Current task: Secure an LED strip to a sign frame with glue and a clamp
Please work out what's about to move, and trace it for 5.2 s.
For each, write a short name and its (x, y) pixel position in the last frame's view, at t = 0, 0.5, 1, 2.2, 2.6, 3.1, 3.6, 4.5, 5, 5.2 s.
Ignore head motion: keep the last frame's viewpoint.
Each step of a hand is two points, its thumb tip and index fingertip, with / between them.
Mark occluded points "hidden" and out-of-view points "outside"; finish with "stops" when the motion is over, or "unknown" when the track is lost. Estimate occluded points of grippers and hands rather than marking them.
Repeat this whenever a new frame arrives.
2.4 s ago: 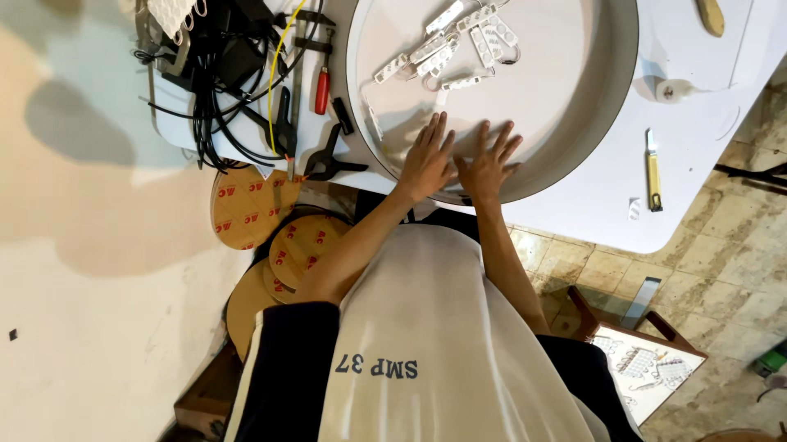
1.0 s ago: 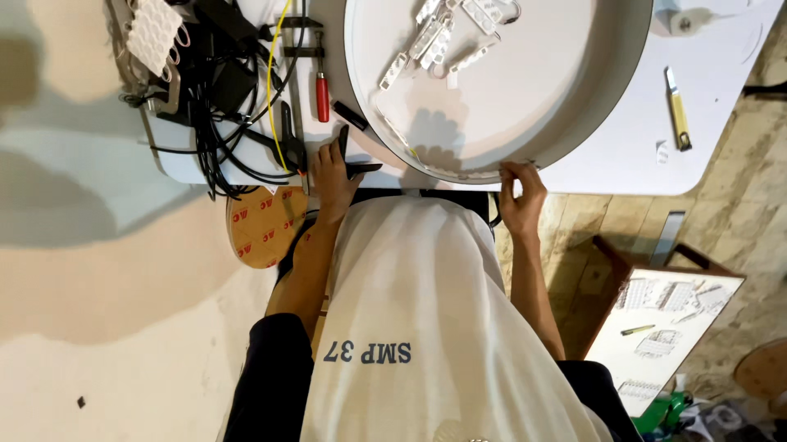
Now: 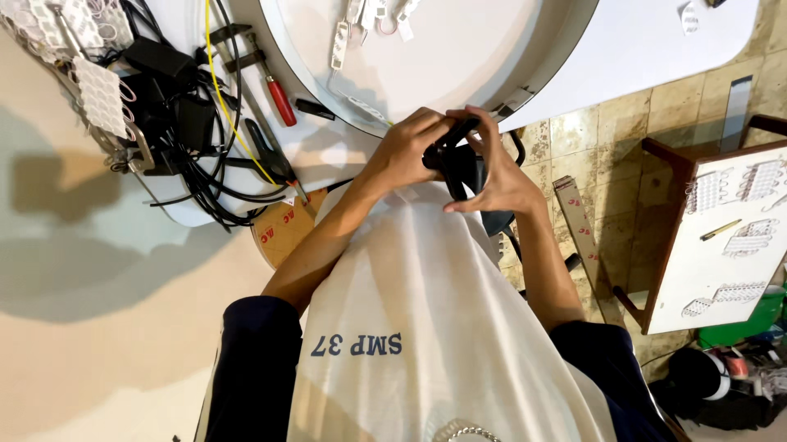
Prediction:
black spring clamp: (450, 157) (451, 163) (443, 148) (491, 120) stops
round sign frame: (428, 31) (428, 31) (428, 31) (428, 31) (428, 31) (428, 31) (428, 31) (428, 31) (428, 31) (422, 13)
left hand: (460, 171)/(455, 128) (455, 172)/(455, 143) (438, 148)/(441, 130) (418, 165)/(411, 101) (413, 153)/(419, 118) (412, 141)/(416, 130) (402, 153)/(408, 115) (402, 151)/(400, 129) (389, 138)/(378, 111) (376, 137)/(366, 125)
right hand: (440, 212)/(465, 101) (439, 203)/(461, 126) (433, 185)/(444, 112) (454, 185)/(490, 83) (508, 124)/(529, 98) (503, 119)/(515, 101) (511, 114)/(522, 92) (456, 138)/(463, 127) (508, 115)/(552, 84) (522, 101)/(540, 77)

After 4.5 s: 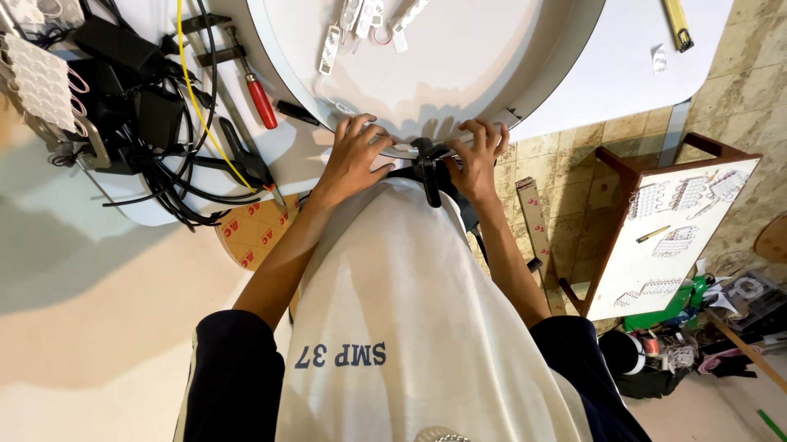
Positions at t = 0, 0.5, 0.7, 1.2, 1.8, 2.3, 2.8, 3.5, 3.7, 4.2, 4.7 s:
round sign frame: (421, 39) (421, 39) (419, 28) (407, 23) (419, 22) (426, 20) (429, 16) (428, 28) stops
white LED module strip: (347, 43) (347, 43) (347, 43) (347, 43) (347, 43) (347, 43) (347, 43) (364, 60) (362, 58) (370, 65) (367, 62)
left hand: (391, 166)/(390, 145) (380, 156)/(372, 130) (365, 152)/(356, 139) (411, 168)/(398, 152) (411, 159)/(402, 143) (403, 158)/(402, 142) (420, 160)/(407, 145) (392, 142)/(399, 129) (396, 135)/(395, 131) (393, 142)/(390, 133) (389, 140)/(379, 130)
right hand: (444, 155)/(452, 147) (496, 140)/(541, 116) (510, 126)/(528, 105) (551, 81)/(563, 55) (572, 68)/(564, 63) (522, 112)/(510, 101) (494, 131)/(487, 126) (592, 123)/(578, 115) (586, 139)/(571, 131) (588, 131)/(571, 124) (598, 121)/(581, 113)

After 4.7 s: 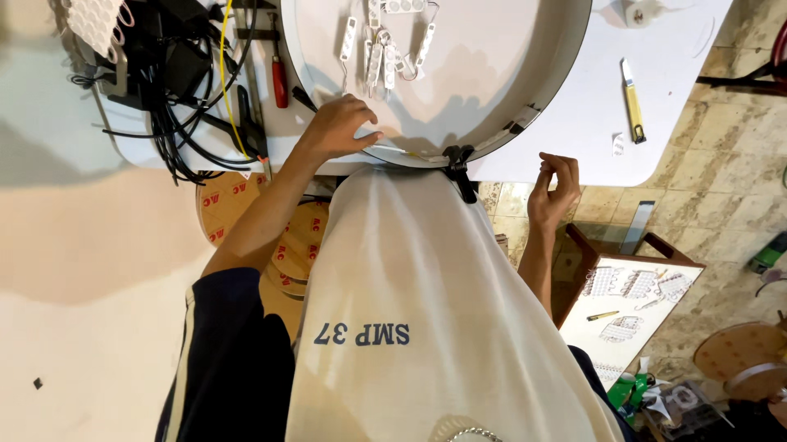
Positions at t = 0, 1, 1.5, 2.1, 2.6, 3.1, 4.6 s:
white LED module strip: (375, 64) hidden hidden (347, 98) (343, 71) (342, 103) (336, 73)
right hand: (553, 166)/(540, 154) (571, 149)/(560, 141) (532, 71)/(514, 65) (544, 136)/(528, 127) (544, 151)/(532, 141) (539, 155)/(527, 147) (396, 150)/(388, 125)

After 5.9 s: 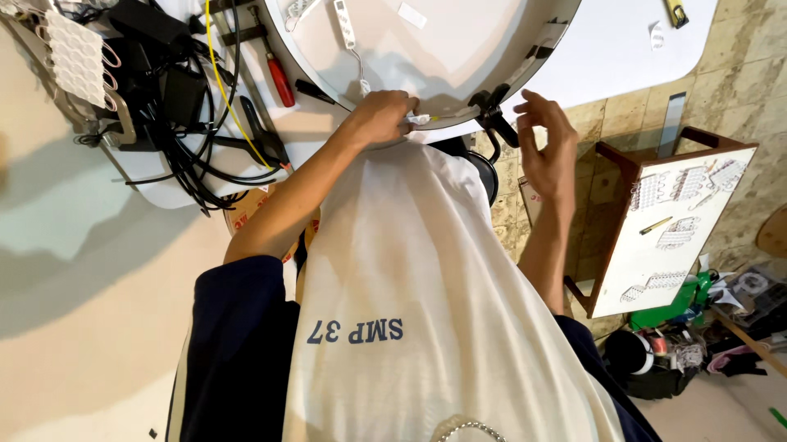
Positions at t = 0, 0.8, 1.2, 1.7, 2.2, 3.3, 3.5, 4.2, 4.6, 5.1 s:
white LED module strip: (358, 61) (361, 78) (374, 88) stops
left hand: (415, 126)/(411, 114) (422, 120)/(415, 126) (428, 108)/(415, 122) (426, 111)/(416, 129) (424, 109)/(413, 126) (427, 116)/(417, 112) (425, 118)/(416, 113) (416, 129)/(418, 124) (414, 133)/(417, 131) (417, 129)/(426, 128)
right hand: (523, 120)/(518, 93) (544, 63)/(536, 48) (449, 96)/(440, 99) (446, 122)/(440, 124) (444, 117)/(436, 117) (438, 120)/(441, 116) (441, 120)/(444, 121) (446, 126)/(447, 126) stops

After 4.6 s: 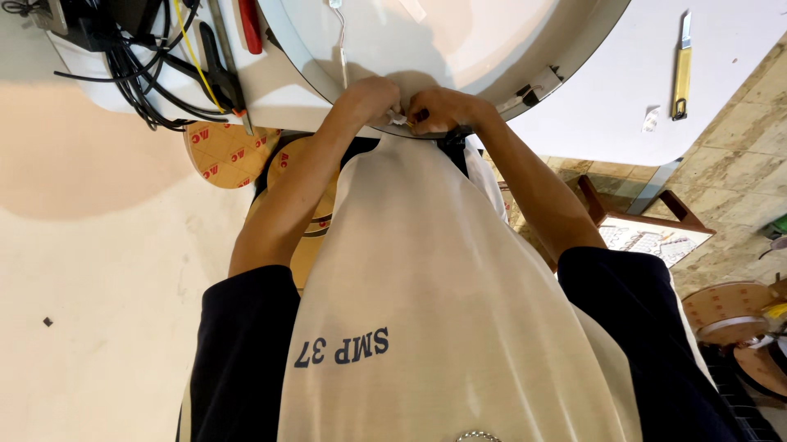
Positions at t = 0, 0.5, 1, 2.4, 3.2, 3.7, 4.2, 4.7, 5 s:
white LED module strip: (343, 64) (345, 64) (344, 63) (342, 65) (328, 63) (316, 45) (328, 66) stops
left hand: (387, 121)/(392, 118) (386, 121)/(399, 121) (388, 120)/(401, 122) (384, 118)/(381, 123) (366, 129)/(370, 114) (355, 141)/(358, 82) (312, 61)/(308, 47) (381, 126)/(376, 106) (381, 132)/(380, 127)
right hand: (415, 129)/(420, 129) (419, 132)/(413, 132) (426, 113)/(417, 114) (410, 121)/(399, 119) (398, 127)/(398, 121) stops

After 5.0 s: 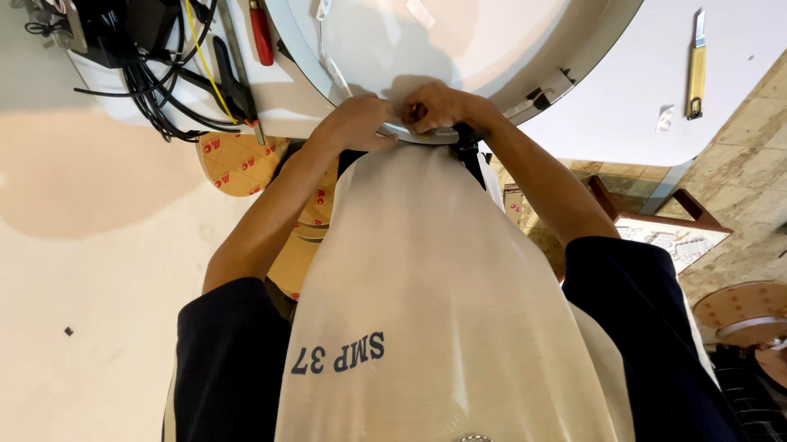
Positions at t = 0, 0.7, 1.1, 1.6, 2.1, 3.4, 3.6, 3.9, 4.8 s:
left hand: (397, 138)/(395, 133) (387, 126)/(397, 129) (389, 123)/(393, 126) (399, 124)/(407, 123) (393, 123)/(406, 127) (385, 139)/(391, 126) (387, 139)/(396, 125) (394, 132)/(394, 120) (393, 101)/(390, 89)
right hand: (417, 131)/(411, 126) (493, 33)/(480, 19) (438, 93)/(431, 94) (422, 125)/(412, 123) (418, 131)/(411, 130) (414, 133)/(409, 125) (413, 132)/(408, 124) (413, 128)/(410, 118) (397, 115)/(397, 105)

